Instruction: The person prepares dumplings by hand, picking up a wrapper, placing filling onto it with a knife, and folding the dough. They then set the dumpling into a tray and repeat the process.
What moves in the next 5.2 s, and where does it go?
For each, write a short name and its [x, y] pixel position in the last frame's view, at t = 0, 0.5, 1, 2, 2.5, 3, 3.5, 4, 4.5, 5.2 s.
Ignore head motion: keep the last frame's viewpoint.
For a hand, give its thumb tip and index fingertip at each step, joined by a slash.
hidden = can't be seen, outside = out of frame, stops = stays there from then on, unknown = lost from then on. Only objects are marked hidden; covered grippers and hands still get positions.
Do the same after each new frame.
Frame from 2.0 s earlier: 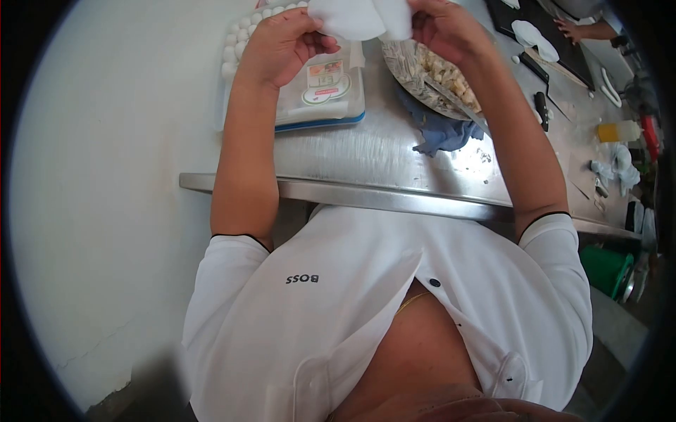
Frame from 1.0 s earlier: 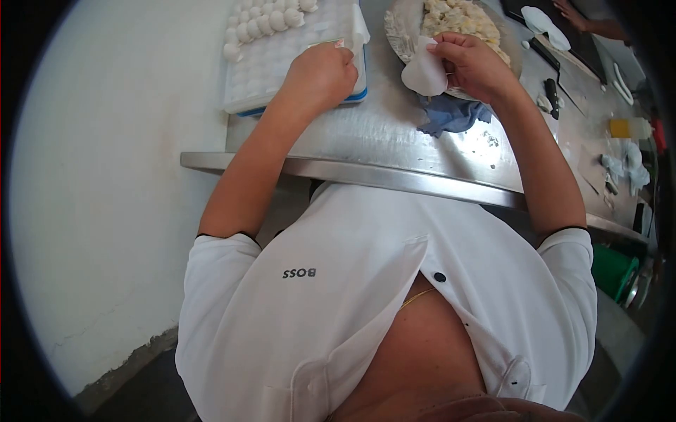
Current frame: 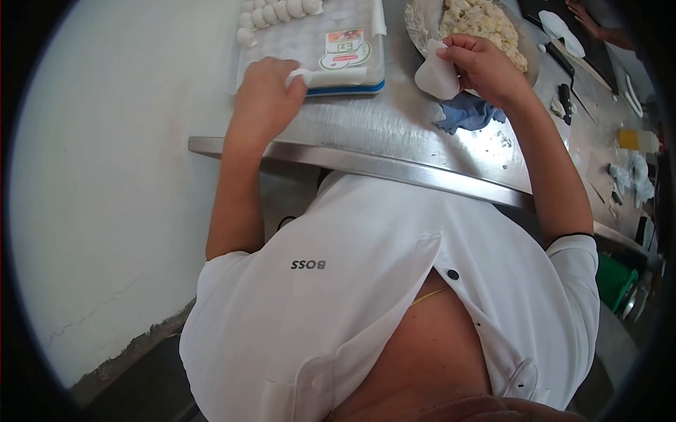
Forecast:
white dumpling wrapper: [436, 73] [419, 83] [427, 87] [423, 95] [424, 97] [437, 86] [424, 55] [429, 44] [431, 47] [435, 52]
slim metal filling knife: hidden [478, 71] [496, 80] [492, 85] [499, 95] [481, 107] [473, 91] [458, 71] hidden hidden
left hand: [297, 71]/[292, 61] [421, 50]/[432, 65] [437, 68]/[436, 77] [433, 64]/[430, 79] [427, 56]/[430, 74] [428, 43]/[437, 54] [409, 16]/[432, 26] [406, 3]/[435, 16] [418, 13]/[440, 24] [444, 40]/[448, 46]
right hand: [440, 46]/[435, 54] [486, 85]/[493, 69] [512, 94]/[500, 82] [508, 94]/[499, 87] [521, 111]/[511, 103] [509, 140]/[499, 123] [511, 127]/[504, 112] [464, 78]/[468, 64] [451, 65]/[452, 54] [456, 54]/[455, 57]

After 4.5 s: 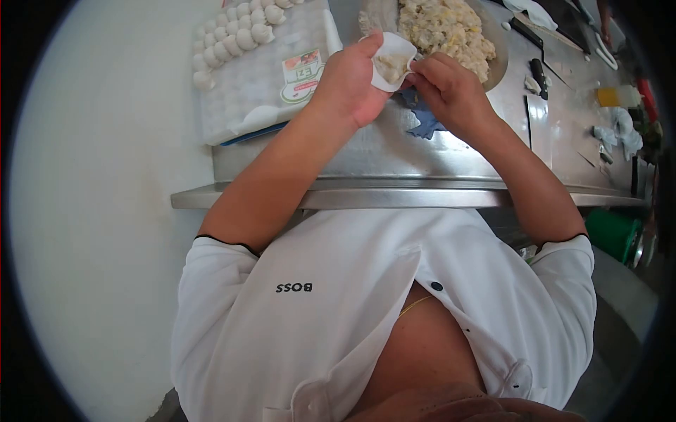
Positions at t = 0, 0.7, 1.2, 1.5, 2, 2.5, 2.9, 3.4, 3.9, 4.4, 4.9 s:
white dumpling wrapper: [391, 62] [397, 66] [401, 72] [405, 72] [404, 69] [402, 69] [406, 71] [410, 70] [413, 75] [415, 77] [418, 73]
left hand: [371, 28]/[397, 33] [404, 52]/[409, 55] [407, 59]/[410, 64] [404, 56]/[409, 64] [415, 57]/[413, 62] [410, 61]/[408, 62] [412, 63]/[412, 64] [413, 65]/[412, 64] [412, 66]/[411, 63] [414, 66]/[413, 66] [410, 53]/[411, 61]
right hand: [415, 78]/[415, 66] [418, 64]/[418, 66] [418, 73]/[417, 73] [418, 76]/[420, 79] [421, 72]/[420, 76] [422, 75]/[419, 73] [423, 75]/[420, 76] [425, 73]/[422, 73] [426, 75]/[424, 74] [429, 75]/[426, 74] [430, 67]/[427, 69]

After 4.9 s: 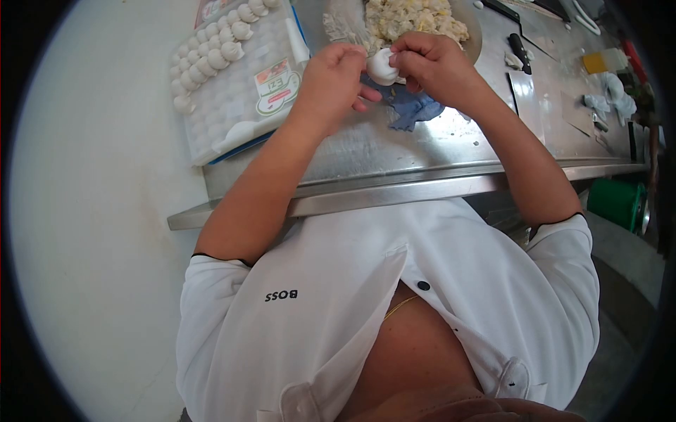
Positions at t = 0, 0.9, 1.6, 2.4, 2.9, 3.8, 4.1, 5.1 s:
white dumpling wrapper: [382, 66] [377, 65] [374, 62] [373, 59] [348, 44] hidden hidden hidden
left hand: [368, 48]/[374, 56] [368, 48]/[384, 58] [364, 43]/[387, 53] [361, 43]/[378, 49] [341, 27]/[353, 36] [233, 21]/[241, 28] [233, 22]/[237, 29] [209, 22]/[215, 29]
right hand: [393, 58]/[391, 61] [387, 52]/[390, 65] [388, 59]/[388, 61] [382, 50]/[380, 57] [373, 47]/[368, 25] [250, 22]/[258, 15] [252, 35]/[258, 25] [270, 25]/[279, 19]

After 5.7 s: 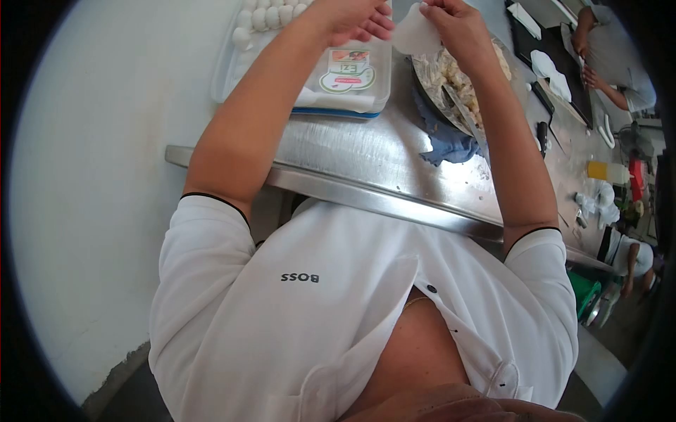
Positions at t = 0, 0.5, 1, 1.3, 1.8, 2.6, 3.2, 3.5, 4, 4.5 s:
white dumpling wrapper: [415, 33] [457, 86] [455, 131] [442, 148] [444, 145] [428, 142] [418, 134] [415, 124] [422, 110] [425, 102]
slim metal filling knife: [465, 114] [479, 138] [472, 110] [492, 114] hidden hidden hidden [479, 121] [475, 126] [478, 142]
left hand: outside/[386, 15] [467, 73]/[466, 72] [455, 114]/[450, 117] [452, 136]/[450, 142] [445, 142]/[438, 139] [446, 133]/[437, 134] [439, 123]/[426, 125] [430, 102]/[423, 111] [421, 73]/[427, 88] [427, 65]/[433, 72]
right hand: [426, 8]/[424, 13] [486, 122]/[495, 115] [493, 137]/[485, 129] [504, 137]/[496, 127] [491, 120]/[486, 115] [496, 121]/[490, 115] [490, 114]/[483, 109] [497, 133]/[488, 126] [495, 143]/[484, 135] [502, 174]/[494, 157]

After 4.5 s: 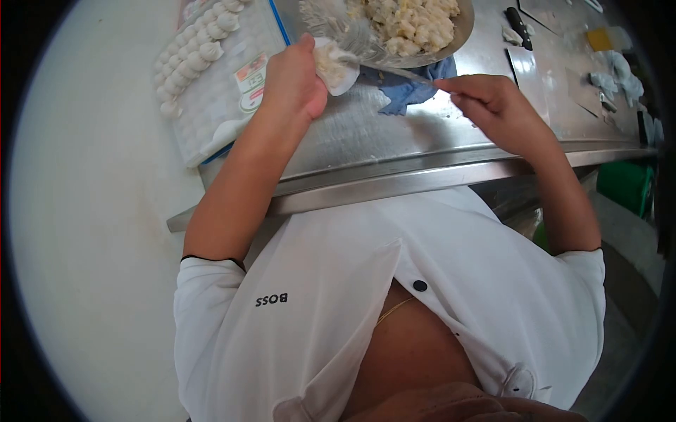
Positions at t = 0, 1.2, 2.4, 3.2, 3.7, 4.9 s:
white dumpling wrapper: [335, 66] [322, 42] [331, 32] [339, 44] [344, 43] [349, 42]
slim metal filling knife: [410, 76] [409, 49] hidden hidden hidden hidden
left hand: [308, 32]/[325, 32] [287, 15]/[313, 12] [312, 12]/[337, 12] [335, 22]/[346, 24] [338, 25]/[349, 28] [348, 25]/[359, 31]
right hand: [457, 98]/[439, 82] [447, 66]/[438, 54] [359, 45]/[365, 38] [359, 52]/[363, 50] [366, 46]/[371, 49] [371, 42]/[375, 45]

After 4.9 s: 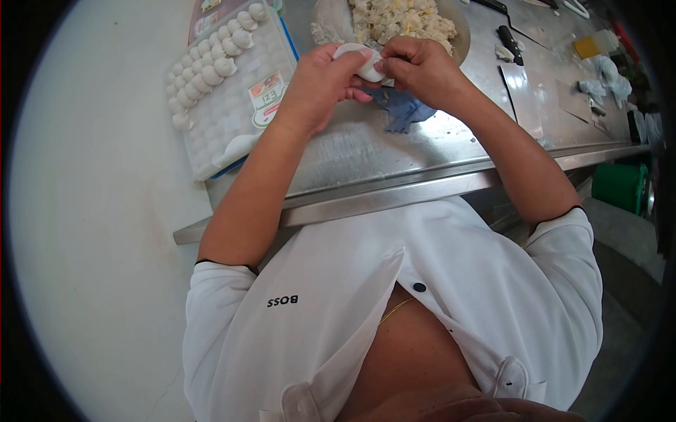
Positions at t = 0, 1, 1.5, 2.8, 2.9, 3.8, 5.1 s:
white dumpling wrapper: [362, 62] [363, 68] [365, 69] [367, 67] [367, 67] [373, 74] [375, 67]
left hand: [364, 46]/[371, 52] [370, 60]/[370, 59] [370, 62]/[372, 59] [371, 60]/[374, 61] [367, 56]/[369, 59] [373, 59]/[375, 64] [355, 45]/[367, 54]

